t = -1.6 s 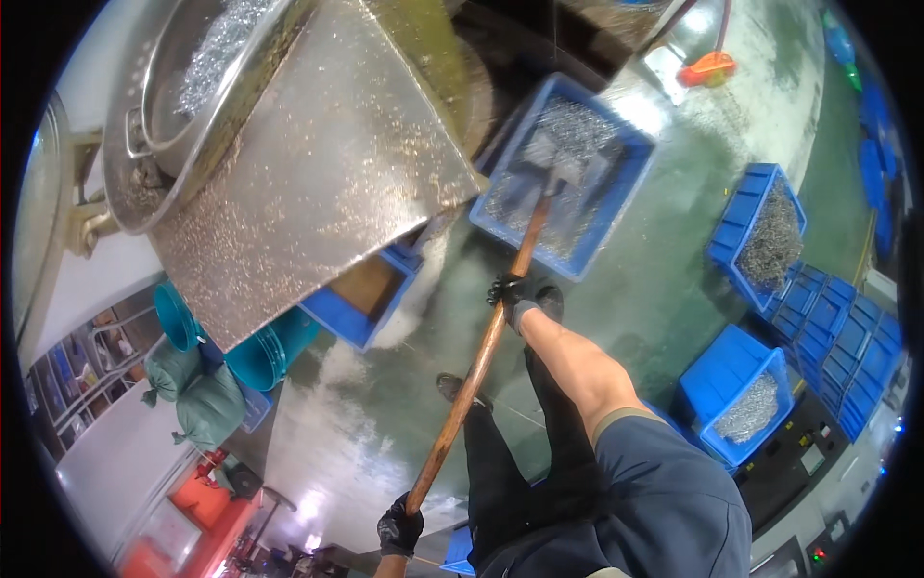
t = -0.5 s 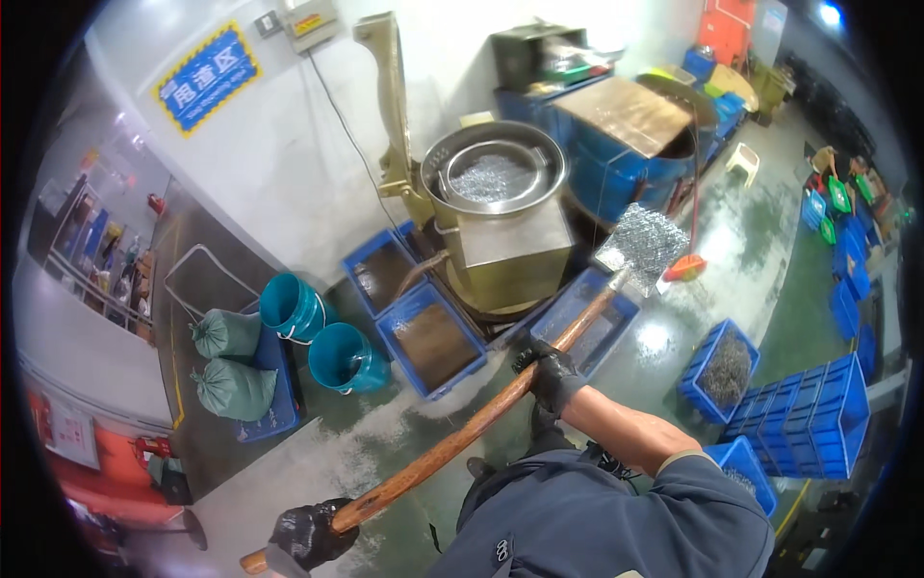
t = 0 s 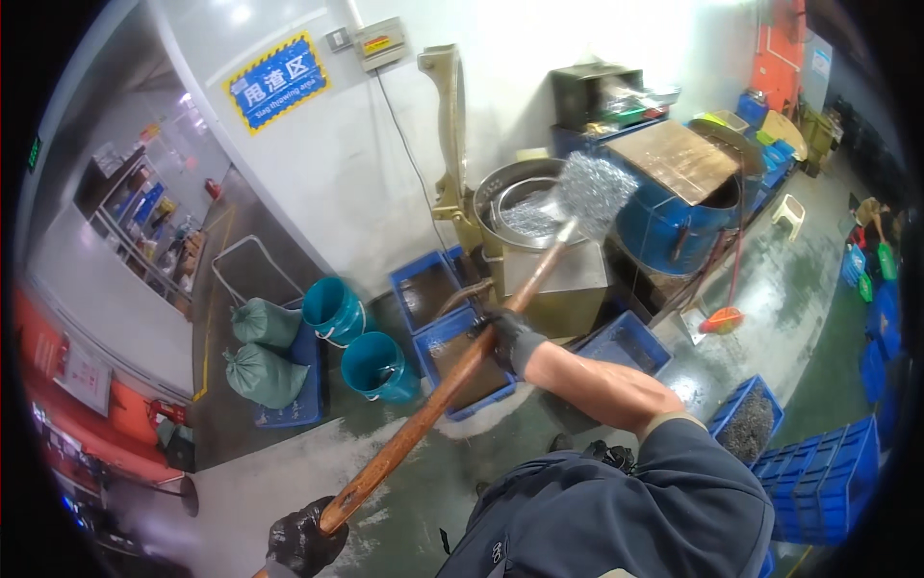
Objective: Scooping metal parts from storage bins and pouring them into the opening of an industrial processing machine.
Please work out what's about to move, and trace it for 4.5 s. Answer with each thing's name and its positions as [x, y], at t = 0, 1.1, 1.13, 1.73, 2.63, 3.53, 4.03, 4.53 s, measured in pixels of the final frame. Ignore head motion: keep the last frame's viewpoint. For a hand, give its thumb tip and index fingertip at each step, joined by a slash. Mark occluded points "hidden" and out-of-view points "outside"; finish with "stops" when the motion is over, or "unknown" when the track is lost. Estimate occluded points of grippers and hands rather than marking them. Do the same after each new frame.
shovel with wooden handle: [484, 347] [476, 369] [476, 368] [528, 443] [574, 423] [572, 405] [557, 435] [563, 425]
left hand: [336, 526]/[331, 501] [415, 533]/[412, 524] [412, 533]/[410, 524] [412, 527]/[408, 522] [513, 490]/[492, 495] [528, 471]/[515, 479] [501, 513]/[484, 523] [499, 502]/[482, 507]
right hand: [480, 306]/[480, 312] [470, 340]/[471, 344] [470, 340]/[471, 345] [549, 403]/[548, 403] [580, 409]/[580, 410] [587, 386]/[585, 392] [550, 417]/[550, 421] [572, 405]/[574, 408]

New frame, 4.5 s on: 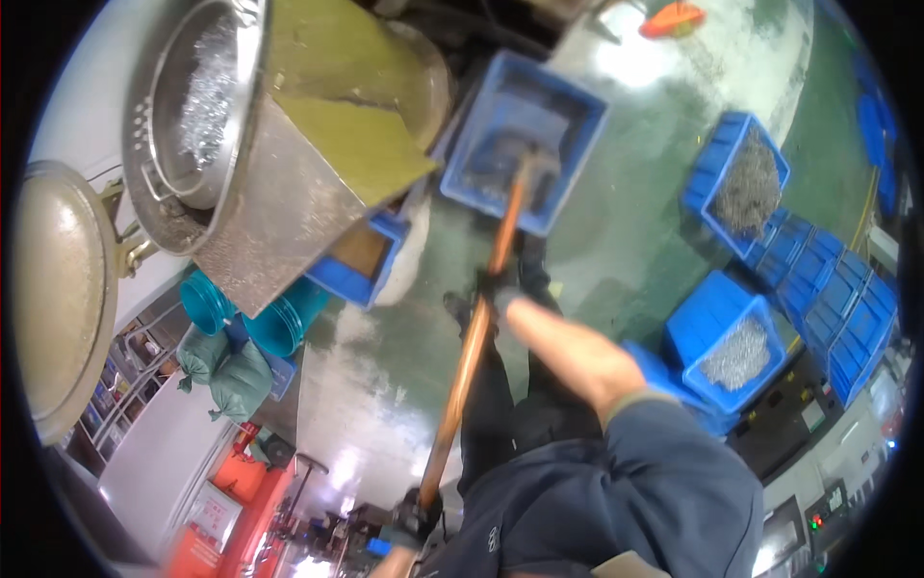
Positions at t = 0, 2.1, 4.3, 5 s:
shovel with wooden handle: [478, 325] [365, 480] [162, 243] [162, 243]
left hand: [442, 493]/[434, 495] [380, 472]/[376, 465] [309, 272]/[312, 269] [360, 317]/[367, 315]
right hand: [483, 265]/[489, 264] [459, 345]/[457, 339] [199, 229]/[194, 183] [529, 283]/[525, 268]

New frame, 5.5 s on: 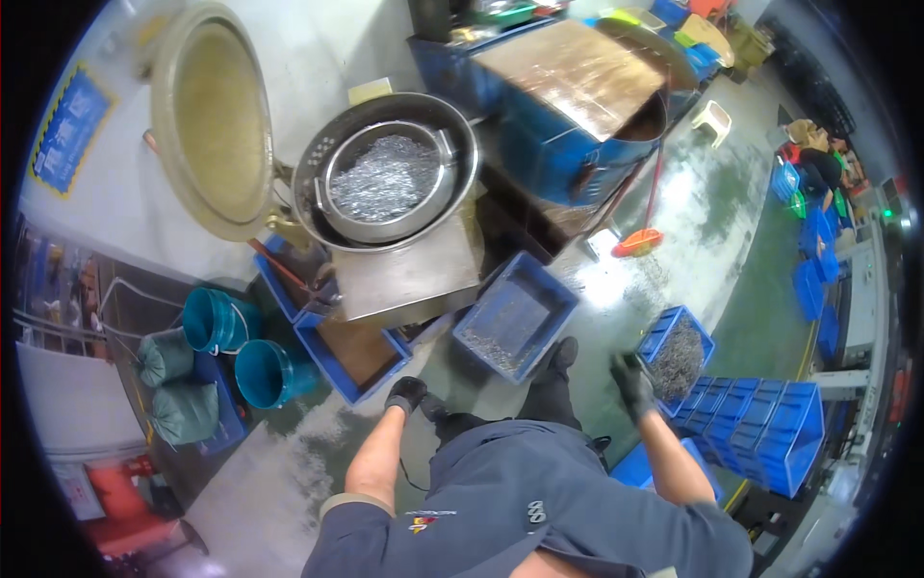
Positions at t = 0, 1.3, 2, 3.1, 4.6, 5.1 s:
blue plastic bin: [515, 316] [515, 316] [515, 316] [546, 315] [348, 37] [339, 46]
metal hand scraper: [635, 363] [535, 354] [574, 368] [583, 400] [550, 198] [384, 17]
left hand: [425, 389]/[423, 391] [503, 338]/[509, 335] [474, 381]/[476, 380] [546, 291]/[549, 293] outside outside
right hand: [618, 357]/[619, 367] [565, 351]/[558, 360] [572, 371]/[564, 365] [578, 419]/[574, 418] [583, 243]/[576, 223] [422, 28]/[411, 23]

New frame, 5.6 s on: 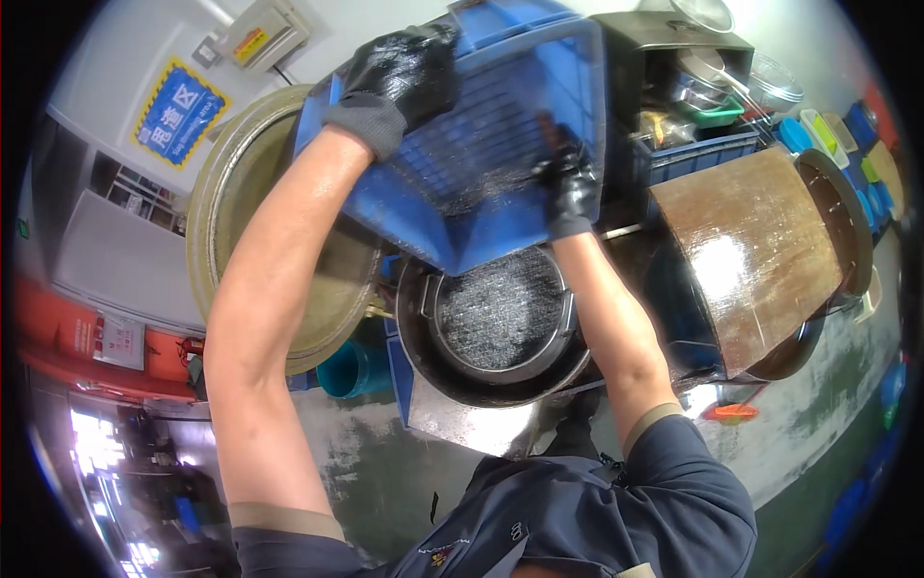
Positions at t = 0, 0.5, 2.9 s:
blue plastic bin: [462, 144] [460, 164] [475, 166]
left hand: [431, 64]/[433, 54] [428, 77]/[430, 65] [454, 93]/[446, 94]
right hand: [548, 149]/[545, 127] [545, 181]/[537, 172] [491, 156]/[473, 144]

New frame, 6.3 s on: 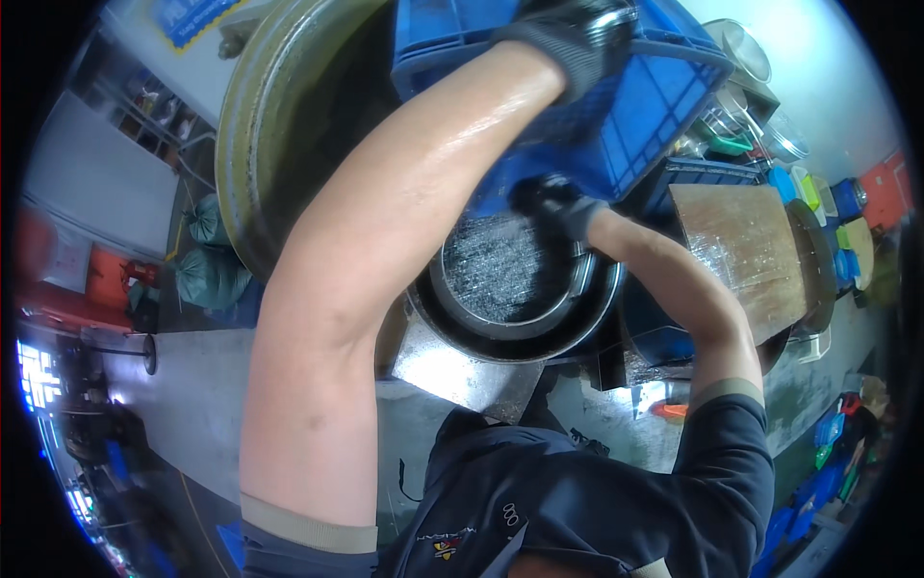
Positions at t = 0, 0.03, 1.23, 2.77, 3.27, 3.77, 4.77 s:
blue plastic bin: [570, 108] [572, 107] [567, 117] hidden [542, 103] [563, 103] [541, 127]
right hand: [516, 162]/[517, 150] [513, 161]/[514, 150] [593, 99]/[588, 91] [543, 185]/[533, 168] [543, 212]/[529, 198] [523, 189]/[511, 178] [698, 208]/[670, 192]

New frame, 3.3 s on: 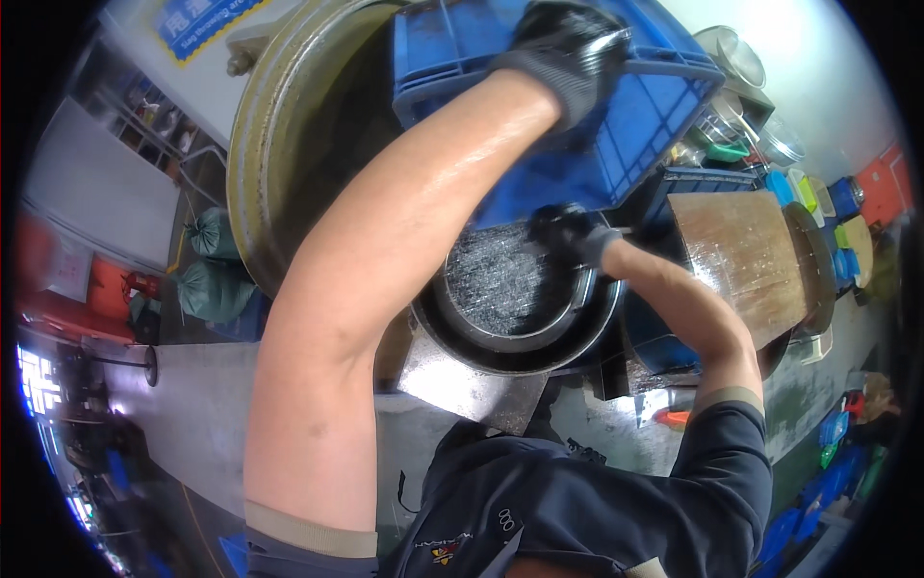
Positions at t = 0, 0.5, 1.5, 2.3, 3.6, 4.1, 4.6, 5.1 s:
blue plastic bin: [560, 118] [580, 118] [559, 142] [609, 175] [630, 318] [536, 342] [533, 356] [550, 387]
left hand: [615, 49]/[600, 47] [630, 58]/[617, 43] [541, 120]/[553, 88] [543, 133]/[553, 74] [537, 416]/[529, 376] [423, 395]/[427, 373] [425, 411]/[422, 390] [417, 454]/[422, 435]
right hand: [553, 224]/[539, 209] [534, 201]/[523, 190] [707, 222]/[680, 206] [679, 377]/[679, 368] [664, 387]/[664, 372] [613, 379]/[617, 363] [607, 374]/[601, 343] [626, 413]/[619, 395]

